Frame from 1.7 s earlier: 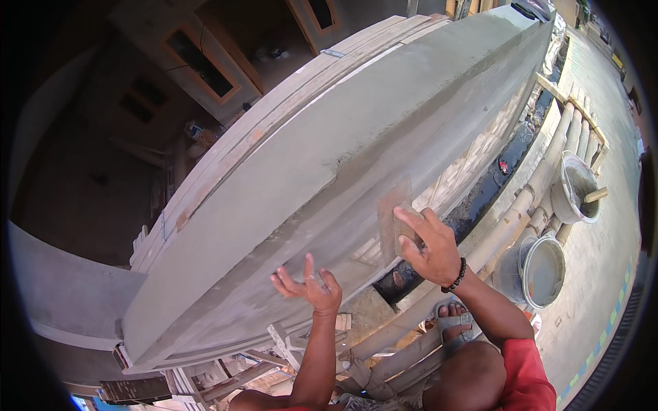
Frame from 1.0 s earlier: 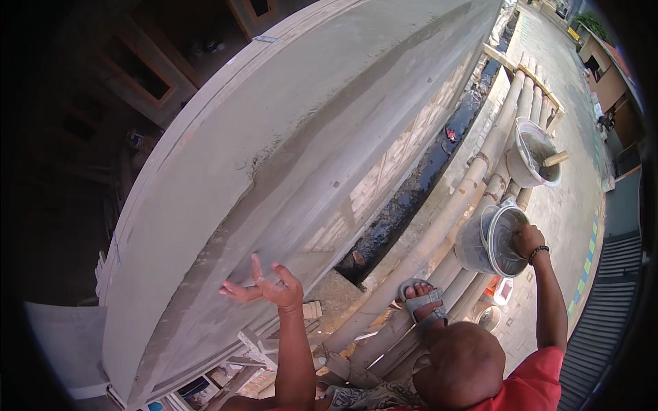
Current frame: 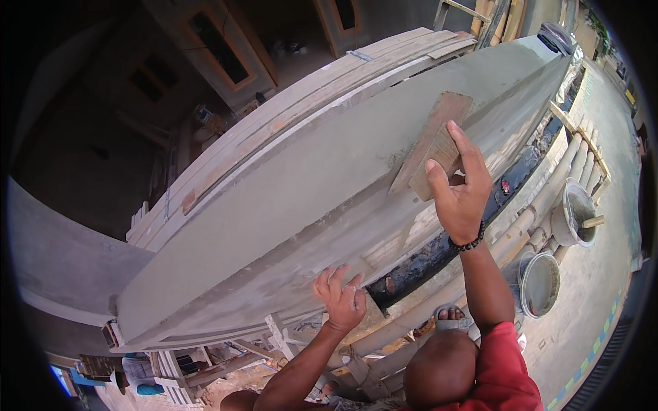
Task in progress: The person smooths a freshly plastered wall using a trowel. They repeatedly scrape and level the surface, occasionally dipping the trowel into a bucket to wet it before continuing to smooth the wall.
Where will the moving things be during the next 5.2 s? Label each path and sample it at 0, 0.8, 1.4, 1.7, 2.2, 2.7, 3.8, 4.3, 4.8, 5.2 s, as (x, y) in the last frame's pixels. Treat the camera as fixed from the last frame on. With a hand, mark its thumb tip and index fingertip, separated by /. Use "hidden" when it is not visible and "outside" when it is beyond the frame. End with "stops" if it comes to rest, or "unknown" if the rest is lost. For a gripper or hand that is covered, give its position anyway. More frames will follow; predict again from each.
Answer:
wooden plastering trowel: (433, 147) (406, 171) (397, 190) (421, 189) (409, 189) (398, 189) (349, 221) (343, 239) (341, 252) (341, 247)
left hand: (357, 291)/(359, 275) (319, 372)/(330, 360) (310, 368)/(318, 353) (309, 366)/(317, 351) (311, 366)/(318, 354) (312, 366)/(319, 353) (317, 382)/(333, 359) (311, 385)/(328, 368) (308, 384)/(326, 365) (315, 384)/(331, 366)
right hand: (435, 164)/(451, 123) (408, 190)/(418, 146) (396, 209)/(402, 170) (418, 206)/(430, 167) (408, 206)/(418, 164) (394, 207)/(401, 166) (354, 237)/(346, 203) (349, 258)/(337, 231) (352, 265)/(340, 239) (352, 266)/(340, 239)

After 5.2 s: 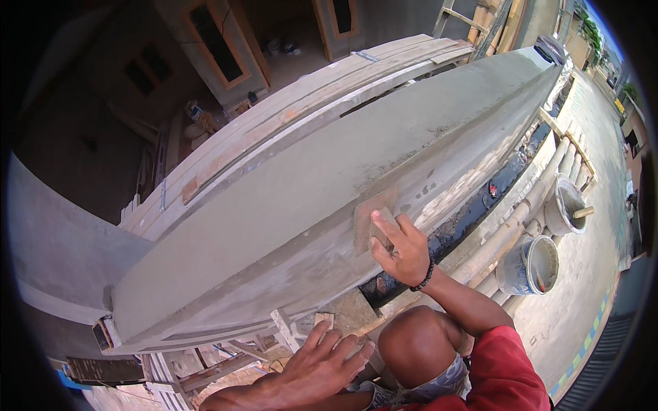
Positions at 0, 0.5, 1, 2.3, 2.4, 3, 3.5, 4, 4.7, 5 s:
wooden plastering trowel: (376, 221) (389, 223) (432, 178) (537, 274) (538, 273) (565, 280) (561, 175) (533, 87) (522, 79) (537, 78)
left hand: (352, 371)/(369, 347) (355, 366)/(365, 343) (355, 364)/(364, 341) (400, 230)/(417, 206) (394, 229)/(413, 205) (393, 216)/(410, 192) (393, 213)/(409, 190) (386, 222)/(405, 195) (383, 229)/(400, 200) (387, 228)/(404, 200)
right hand: (384, 241)/(379, 211) (394, 242)/(392, 211) (425, 195)/(436, 159) (539, 271)/(541, 270) (539, 271)/(540, 270) (570, 277)/(571, 271) (569, 170)/(567, 152) (547, 94)/(540, 76) (535, 84)/(525, 67) (545, 79)/(539, 66)

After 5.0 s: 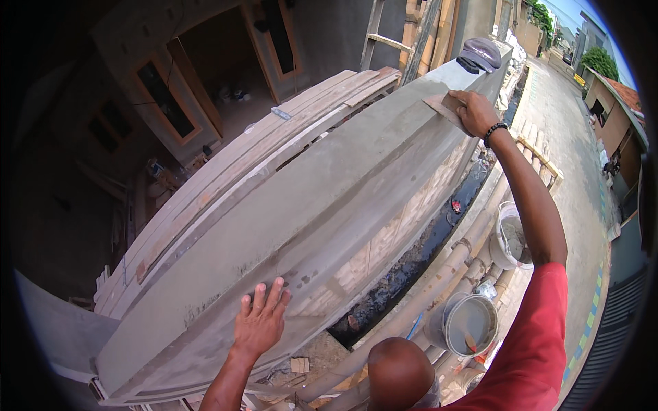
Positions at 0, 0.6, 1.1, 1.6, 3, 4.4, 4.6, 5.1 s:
wooden plastering trowel: (447, 108) (445, 100) (469, 89) (445, 105) (415, 147) (439, 122) (407, 172) (405, 185)
right hand: (459, 107)/(449, 91) (462, 103)/(451, 85) (479, 89)/(475, 75) (447, 109)/(456, 98) (428, 138)/(410, 115) (443, 129)/(448, 111) (414, 176)/(418, 155) (412, 189)/(416, 167)

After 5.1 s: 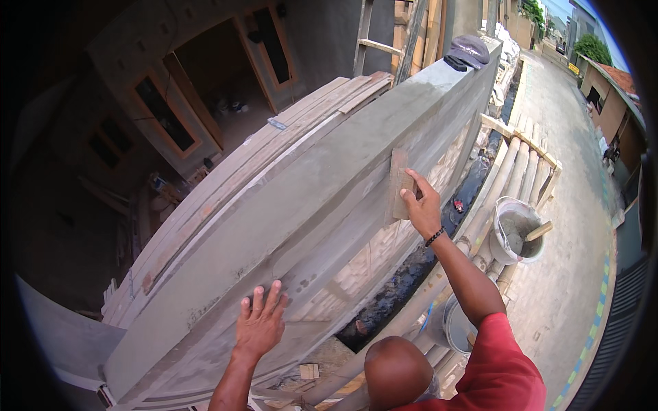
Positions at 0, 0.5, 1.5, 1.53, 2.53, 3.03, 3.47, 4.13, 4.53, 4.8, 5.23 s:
wooden plastering trowel: (399, 186) (399, 172) (453, 139) (450, 133) (459, 93) (415, 170) (419, 170) (444, 110) (467, 125) (452, 101) (398, 154)
right hand: (406, 189)/(409, 168) (401, 183)/(406, 162) (466, 133)/(465, 117) (461, 128)/(458, 111) (461, 97)/(466, 81) (422, 163)/(425, 146) (425, 164)/(429, 149) (447, 116)/(451, 104) (471, 125)/(473, 112) (460, 95)/(455, 84) (407, 144)/(396, 128)

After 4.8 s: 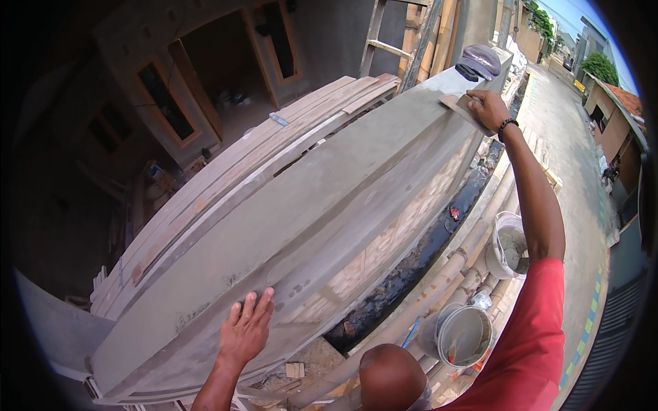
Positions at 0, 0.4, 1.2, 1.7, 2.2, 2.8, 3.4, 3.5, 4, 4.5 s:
wooden plastering trowel: (465, 111) (408, 162) (423, 150) (429, 142) (427, 175) (456, 118) (462, 130) (449, 152) (412, 193) (414, 170)
right hand: (473, 105)/(469, 93) (418, 152)/(407, 135) (433, 144)/(437, 133) (436, 143)/(441, 131) (436, 165)/(441, 153) (467, 112)/(461, 100) (462, 134)/(467, 110) (453, 149)/(458, 131) (416, 199)/(419, 173) (414, 184)/(421, 159)

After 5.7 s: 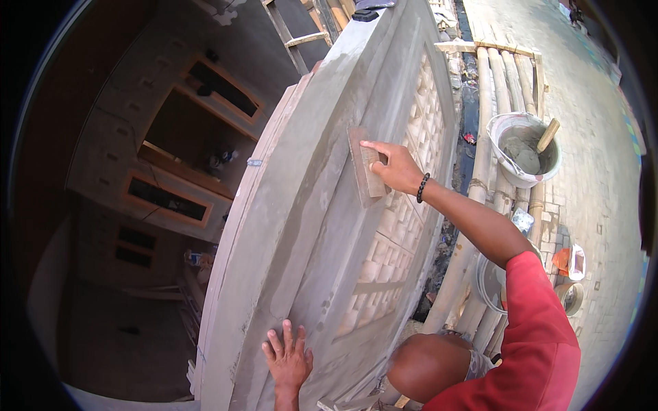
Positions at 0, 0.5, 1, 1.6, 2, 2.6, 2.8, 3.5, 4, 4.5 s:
wooden plastering trowel: (367, 165) (371, 127) (378, 100) (354, 131) (356, 171) (379, 109) (357, 113) (387, 59) (349, 115) (381, 24)
right hand: (374, 155)/(363, 132) (375, 130)/(366, 108) (382, 108)/(374, 86) (362, 139)/(352, 115) (361, 183)/(353, 156) (385, 110)/(380, 89) (364, 108)/(359, 91) (398, 56)/(378, 30) (358, 99)/(330, 96) (385, 23)/(377, 7)

